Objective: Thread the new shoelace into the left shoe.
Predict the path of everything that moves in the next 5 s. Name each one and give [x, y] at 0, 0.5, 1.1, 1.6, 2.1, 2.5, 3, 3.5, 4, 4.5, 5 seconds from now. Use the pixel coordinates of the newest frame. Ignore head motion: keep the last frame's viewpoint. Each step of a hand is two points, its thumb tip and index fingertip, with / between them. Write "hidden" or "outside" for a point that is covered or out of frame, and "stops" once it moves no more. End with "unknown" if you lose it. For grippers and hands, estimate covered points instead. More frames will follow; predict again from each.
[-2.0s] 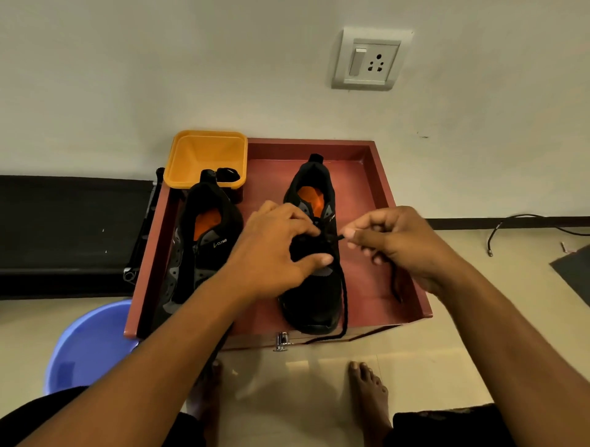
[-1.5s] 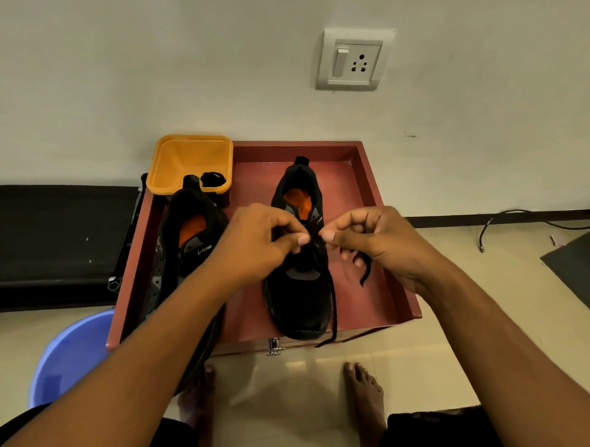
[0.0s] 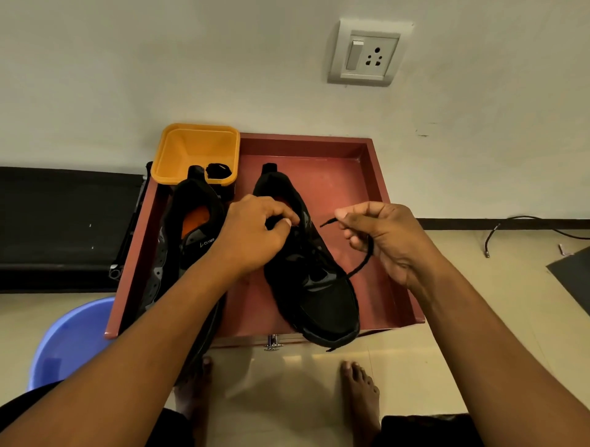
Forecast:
black sneaker with orange insole: [302, 261] [302, 264] [303, 264] [302, 265] [303, 275] [302, 275] stops
black shoelace: [355, 251] [335, 250] [324, 245] [317, 246] [324, 249] [313, 256] [304, 254] stops
left hand: [287, 215]/[299, 218] [300, 225]/[301, 226] [305, 229]/[304, 221] [304, 228]/[304, 224] [304, 234]/[306, 230] [268, 251]/[270, 252] [287, 237]/[280, 237] [271, 242]/[266, 240] [280, 254]/[273, 247] [273, 247]/[270, 248] [268, 250]/[262, 252]
right hand: [340, 216]/[338, 217] [326, 230]/[322, 227] [313, 230]/[313, 228] [313, 222]/[311, 232] [313, 227]/[323, 235] [314, 231]/[321, 241] [307, 231]/[316, 240] stops

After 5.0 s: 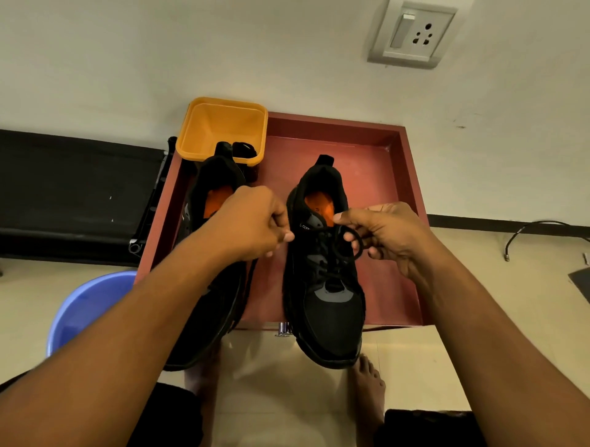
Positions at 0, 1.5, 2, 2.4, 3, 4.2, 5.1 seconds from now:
black shoelace: [327, 243] [320, 231] [338, 249] [367, 242] [331, 248] [324, 250] [330, 251]
left hand: [295, 235]/[288, 237] [282, 188]/[287, 200] [346, 241]/[352, 253] [327, 261]/[309, 272] [306, 233]/[297, 235] [301, 246]/[303, 245] [325, 255]/[321, 253]
right hand: [334, 216]/[342, 225] [333, 214]/[343, 227] [340, 209]/[345, 226] [432, 248]/[419, 243] [342, 264]/[347, 265] [347, 248]/[346, 244] [344, 244]/[343, 241]

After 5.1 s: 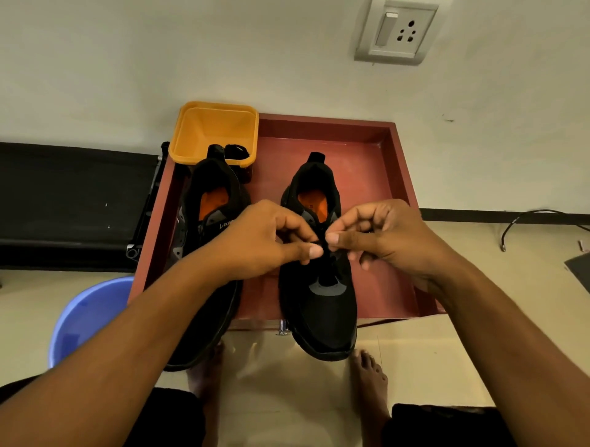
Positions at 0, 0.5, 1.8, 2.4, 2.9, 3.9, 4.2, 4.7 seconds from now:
black sneaker with orange insole: [317, 259] [317, 259] [313, 263] [310, 264] stops
black shoelace: [323, 248] [321, 246] [316, 240] [312, 242] [311, 236] [316, 232] [319, 230] [318, 237]
left hand: [318, 251]/[315, 250] [313, 243]/[310, 240] [304, 221]/[302, 226] [303, 232]/[303, 209] [285, 201]/[299, 219] [283, 185]/[294, 222] stops
right hand: [336, 240]/[335, 237] [332, 243]/[334, 234] [324, 213]/[306, 222] [310, 219]/[309, 225] [345, 199]/[324, 207] [341, 210]/[338, 213] [359, 195]/[357, 201] [328, 212]/[323, 212]

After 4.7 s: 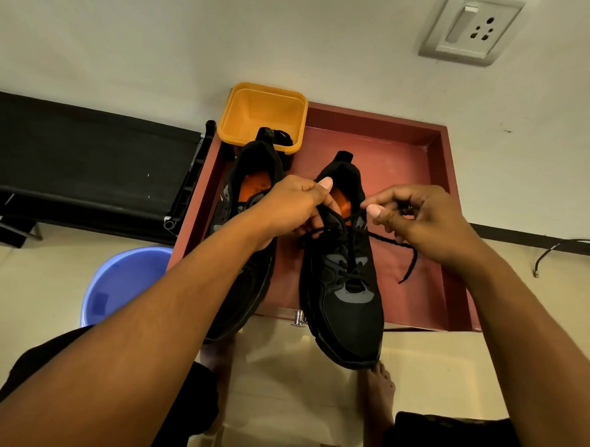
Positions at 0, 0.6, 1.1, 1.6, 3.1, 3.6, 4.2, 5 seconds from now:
black sneaker with orange insole: [341, 263] [341, 263] [335, 264] [331, 264] [350, 272] stops
black shoelace: [358, 234] [364, 231] [362, 232] [366, 234] [350, 264] [346, 259] [352, 256] [353, 248]
left hand: [331, 178]/[335, 214] [332, 199]/[333, 216] [332, 200]/[333, 219] [336, 199]/[338, 211] [325, 297]/[299, 339] [302, 317]/[280, 334] [336, 264]/[287, 275] [336, 224]/[334, 241]
right hand: [373, 210]/[367, 210] [394, 195]/[390, 201] [386, 199]/[383, 205] [406, 208]/[406, 221] [382, 246]/[385, 242] [361, 260]/[369, 263] [376, 260]/[373, 256] [376, 232]/[379, 242]

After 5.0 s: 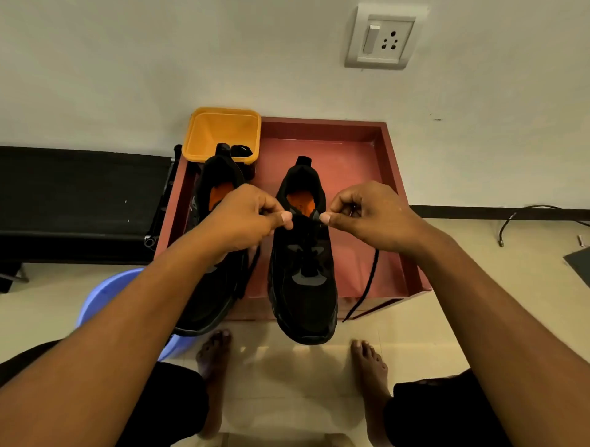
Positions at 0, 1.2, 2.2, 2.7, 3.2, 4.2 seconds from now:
black shoelace: [306, 231] [306, 230] [311, 226] [318, 217] [343, 200] [370, 64]
left hand: [289, 214]/[289, 228] [254, 225]/[255, 240] [244, 210]/[233, 223] [282, 176]/[269, 180] outside outside
right hand: [322, 215]/[327, 223] [357, 219]/[365, 225] [360, 213]/[375, 218] [358, 184]/[366, 185] outside outside

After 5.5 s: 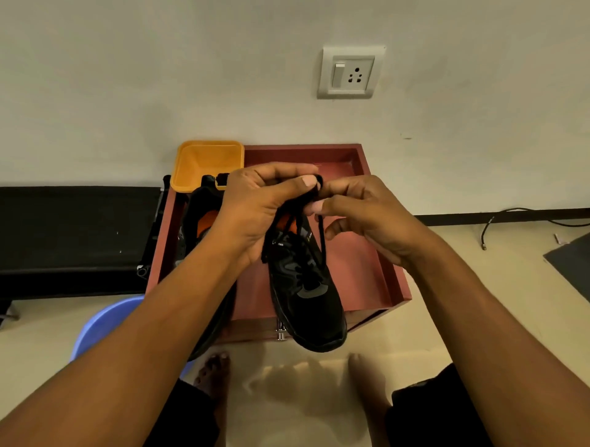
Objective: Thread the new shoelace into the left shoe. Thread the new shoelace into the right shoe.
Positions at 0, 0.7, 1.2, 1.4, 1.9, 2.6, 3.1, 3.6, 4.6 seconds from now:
black sneaker with orange insole: [301, 275] [301, 275] [301, 275] [301, 275] [297, 269] [297, 270] [295, 271] [295, 273] [270, 285]
black shoelace: [304, 217] [342, 184] [301, 220] [298, 219] [291, 238] [292, 245] [293, 251] [297, 256] [275, 270]
black sneaker with orange insole: [203, 261] [203, 261] [203, 261] [203, 261] [203, 261] [203, 261] [203, 261] [203, 261] [188, 278]
left hand: [310, 183]/[310, 171] [324, 195]/[346, 215] [288, 194]/[287, 190] [284, 198]/[282, 195] [282, 224]/[273, 225] [281, 228]/[274, 225] [270, 228]/[269, 222] [270, 229]/[269, 226] [147, 226]/[135, 246]
right hand: [316, 207]/[305, 205] [341, 150]/[337, 165] [304, 223]/[304, 227] [294, 218]/[292, 217] [284, 222]/[287, 216] [284, 223]/[289, 224] [282, 231]/[274, 230] [305, 226]/[287, 242] [262, 257]/[265, 240]

